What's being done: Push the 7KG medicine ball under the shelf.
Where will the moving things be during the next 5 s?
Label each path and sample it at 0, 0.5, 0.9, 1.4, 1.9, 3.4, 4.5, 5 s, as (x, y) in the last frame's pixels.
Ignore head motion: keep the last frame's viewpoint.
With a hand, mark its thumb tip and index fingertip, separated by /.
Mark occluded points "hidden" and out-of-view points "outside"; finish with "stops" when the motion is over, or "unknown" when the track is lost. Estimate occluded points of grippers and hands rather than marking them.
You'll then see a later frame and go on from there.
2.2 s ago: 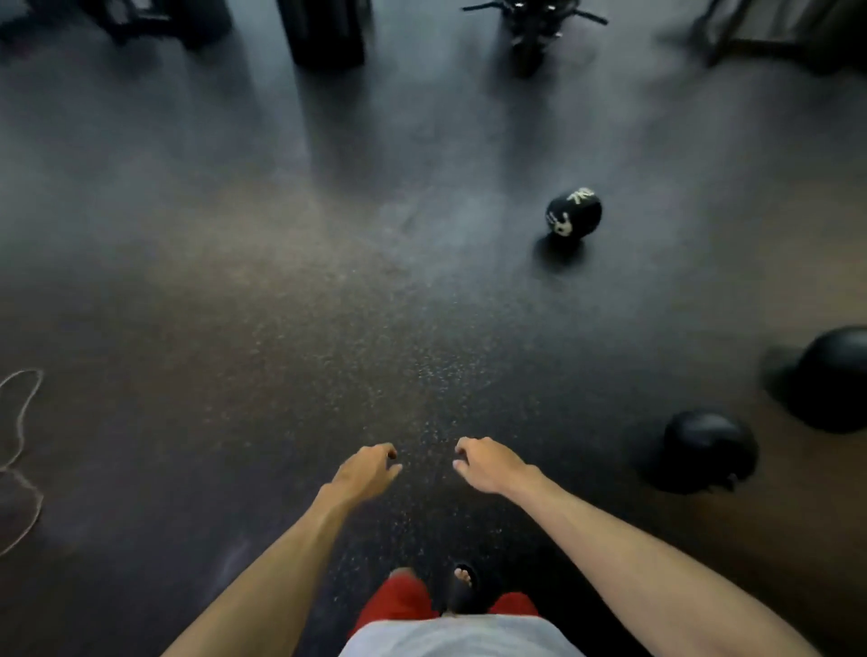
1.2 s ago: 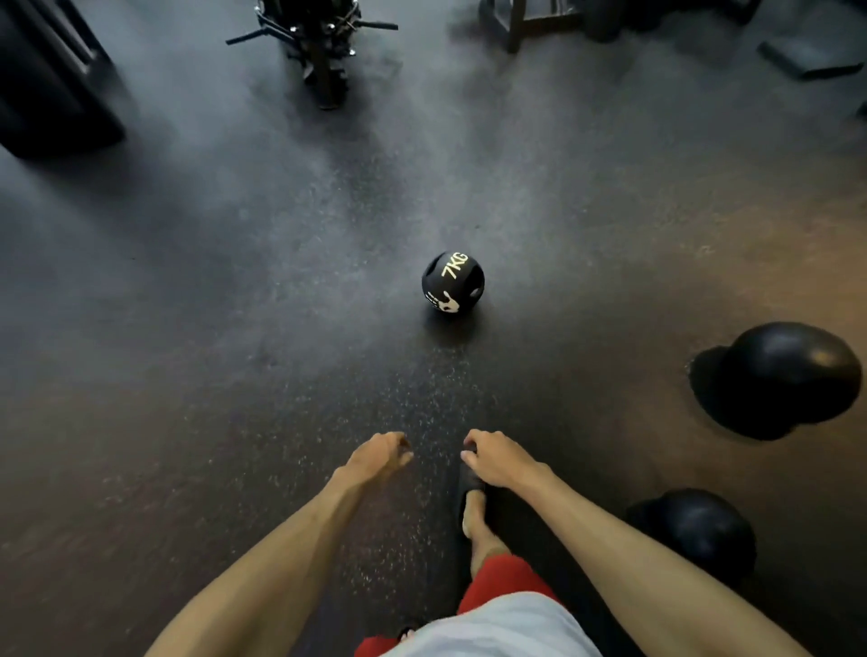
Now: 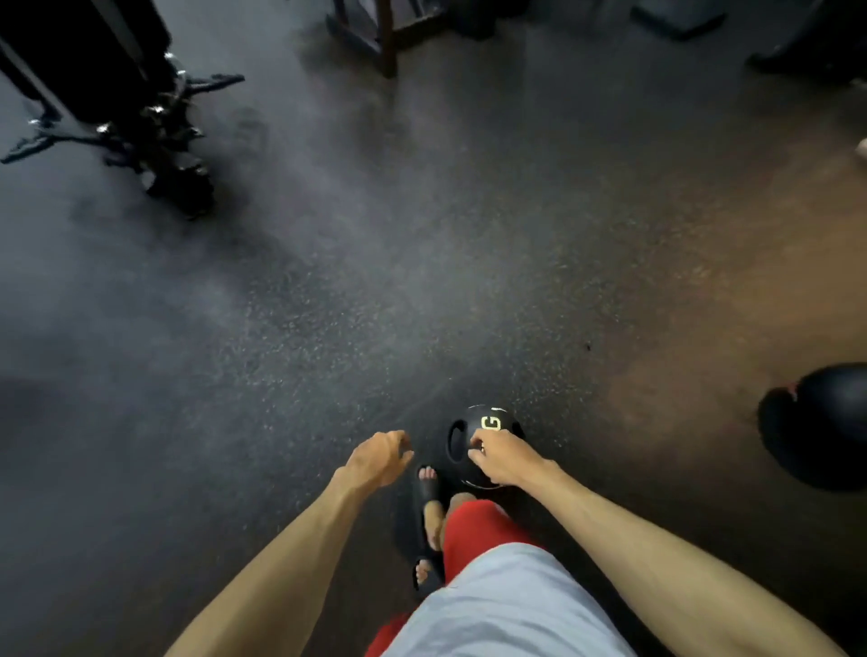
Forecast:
black 7KG medicine ball with handles and yellow handprints: (485, 442) (485, 442) (485, 442) (485, 442) (486, 443) (550, 569) outside outside
left hand: (409, 444)/(403, 439) (450, 326)/(447, 332) (498, 339)/(499, 341) (492, 366)/(495, 369) (506, 406)/(506, 401) (537, 547)/(574, 557) outside outside
right hand: (470, 445)/(475, 442) (485, 362)/(489, 367) (502, 378)/(504, 389) (472, 395)/(477, 408) (487, 416)/(509, 431) (563, 606)/(561, 624) outside outside

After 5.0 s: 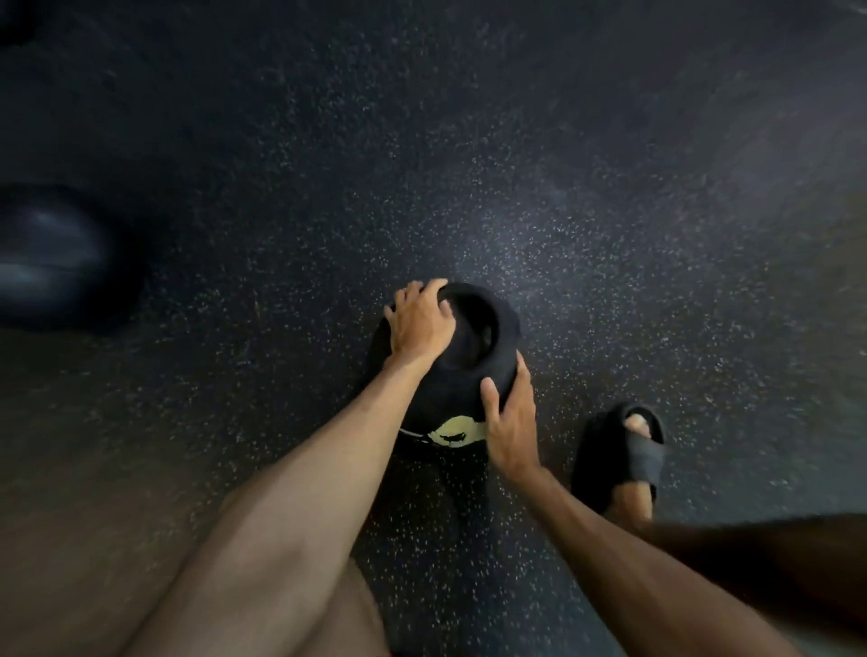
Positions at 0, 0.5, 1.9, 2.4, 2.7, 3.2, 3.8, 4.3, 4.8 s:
black 7KG medicine ball with handles and yellow handprints: (447, 366) (430, 287) (349, 132) (319, 77) (312, 54) (307, 20) outside outside outside
left hand: (439, 304)/(440, 283) (434, 276)/(392, 237) (334, 64)/(315, 74) (300, 38)/(280, 29) (305, 54)/(270, 26) outside outside outside outside
right hand: (487, 374)/(512, 349) (439, 200)/(442, 217) (364, 103)/(387, 87) (332, 83)/(354, 60) (331, 25)/(349, 29) outside outside outside outside

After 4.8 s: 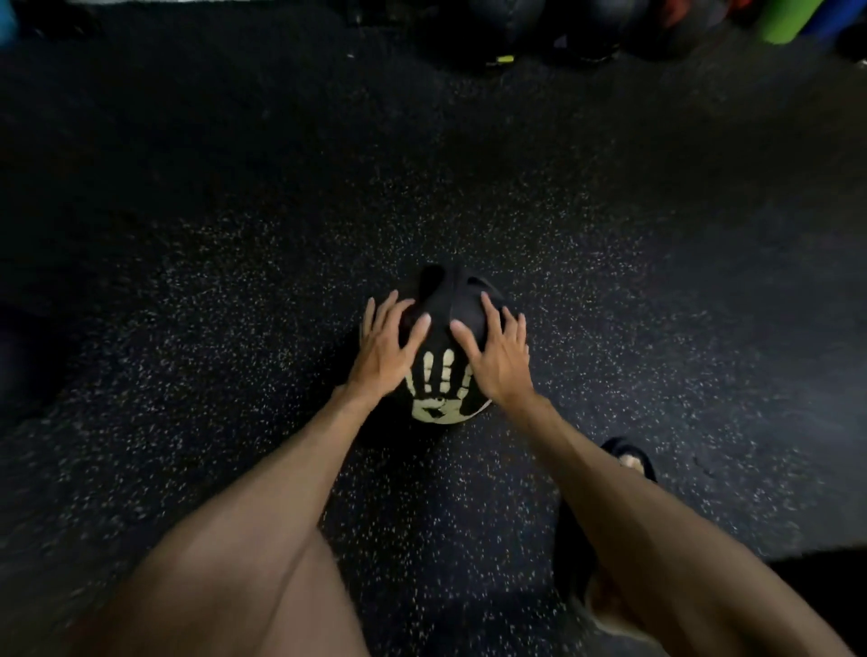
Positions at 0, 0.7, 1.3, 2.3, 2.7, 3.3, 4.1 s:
black 7KG medicine ball with handles and yellow handprints: (442, 344) (435, 237) (400, 182) (371, 85) (382, 68) (388, 29) outside
left hand: (431, 325)/(406, 296) (408, 204)/(376, 202) (409, 186)/(385, 173) (358, 74)/(335, 70) (394, 64)/(355, 43) (392, 16)/(364, 1) outside
right hand: (456, 318)/(484, 291) (448, 246)/(465, 207) (416, 158)/(426, 147) (378, 87)/(399, 67) (397, 22)/(405, 34) (400, 10)/(415, 13) outside/(419, 2)

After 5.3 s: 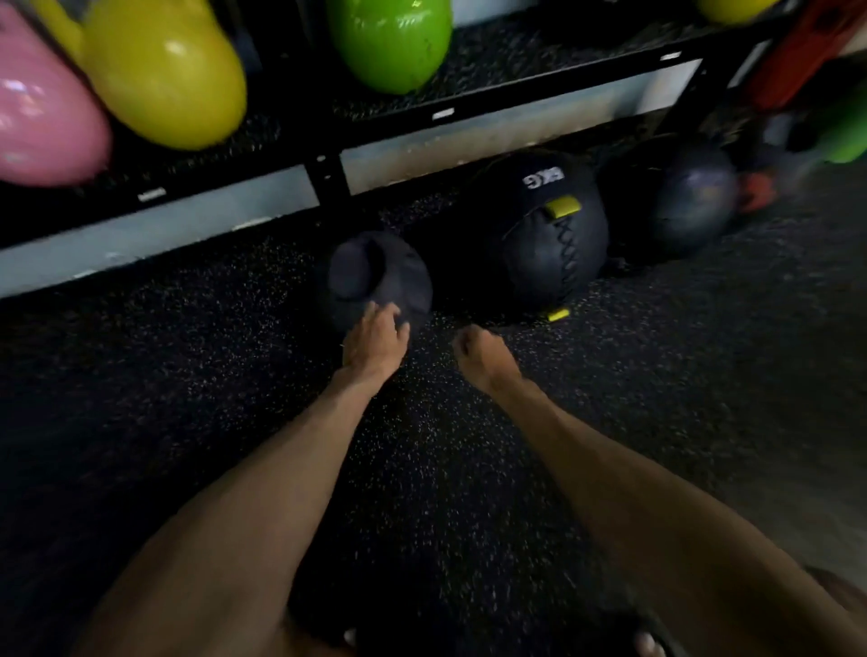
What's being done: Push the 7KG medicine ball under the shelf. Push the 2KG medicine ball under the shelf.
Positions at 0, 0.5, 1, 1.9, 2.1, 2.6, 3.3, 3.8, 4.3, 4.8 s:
left hand: (406, 321)/(396, 313) (657, 520)/(607, 482) unknown
right hand: (456, 340)/(462, 345) outside/(845, 602) unknown

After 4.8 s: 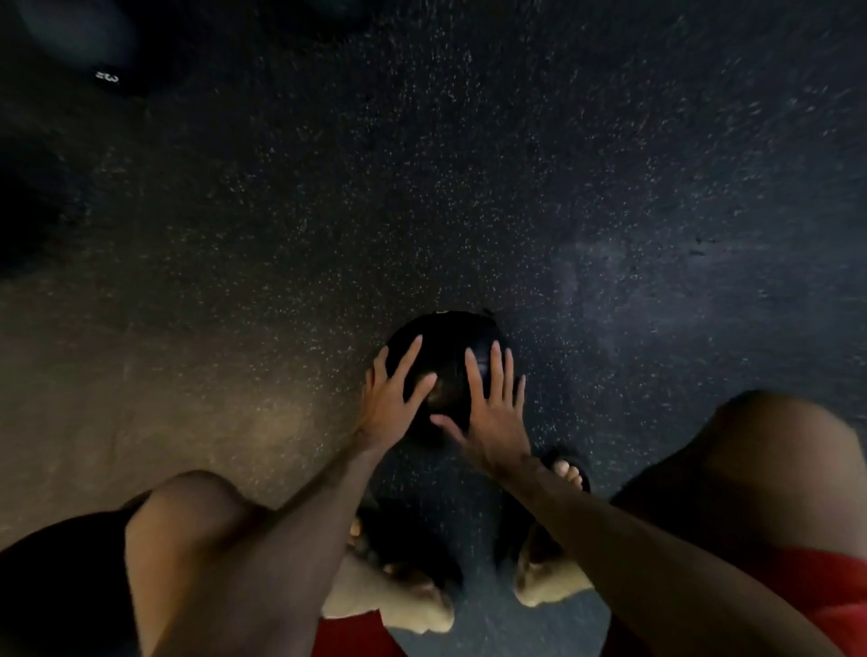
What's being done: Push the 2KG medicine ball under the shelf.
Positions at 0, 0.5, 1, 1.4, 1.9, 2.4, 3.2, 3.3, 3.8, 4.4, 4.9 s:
small black 2KG medicine ball with red stitching: (444, 375) (465, 292) (463, 227) (474, 180) (485, 112) (493, 65) outside outside outside outside outside
left hand: (430, 377)/(415, 341) (470, 287)/(445, 249) (467, 220)/(432, 190) (487, 127)/(463, 106) (481, 60)/(471, 29) (486, 7)/outside outside outside outside outside outside
right hand: (433, 417)/(468, 356) (504, 215)/(510, 229) (486, 197)/(512, 174) (512, 139)/(536, 134) (502, 46)/(538, 56) (484, 42)/(531, 19) outside outside outside outside outside

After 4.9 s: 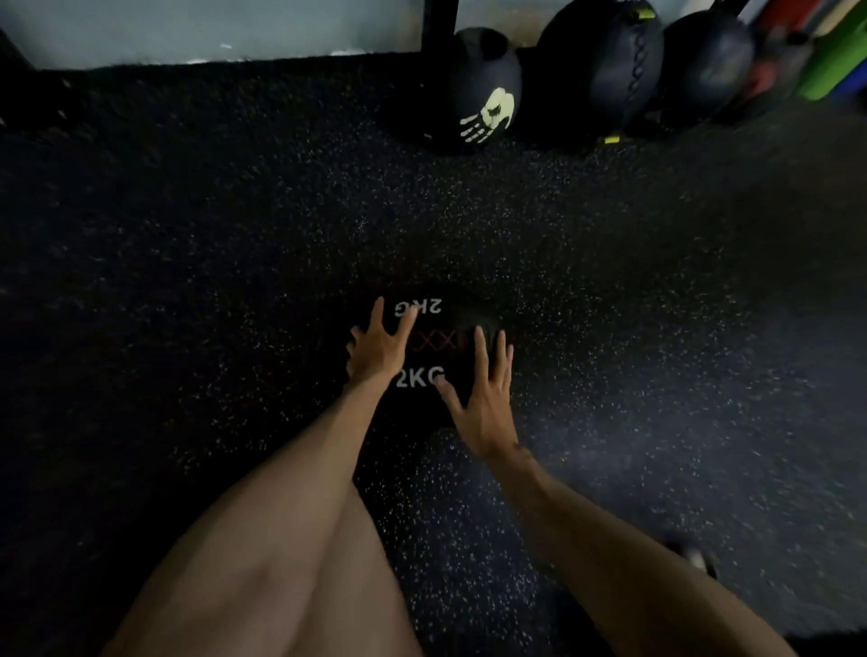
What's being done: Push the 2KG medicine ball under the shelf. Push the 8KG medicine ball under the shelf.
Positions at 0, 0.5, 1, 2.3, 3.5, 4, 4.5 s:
small black 2KG medicine ball with red stitching: (432, 352) (456, 266) (443, 215) (395, 120) (387, 56) outside hidden
left hand: (414, 308)/(382, 301) (447, 273)/(402, 252) (420, 159)/(396, 173) (363, 81)/(365, 98) (378, 82)/(366, 64) outside outside
right hand: (443, 372)/(483, 328) (478, 223)/(486, 231) (453, 152)/(451, 165) (407, 100)/(422, 90) (418, 86)/(419, 80) outside unknown

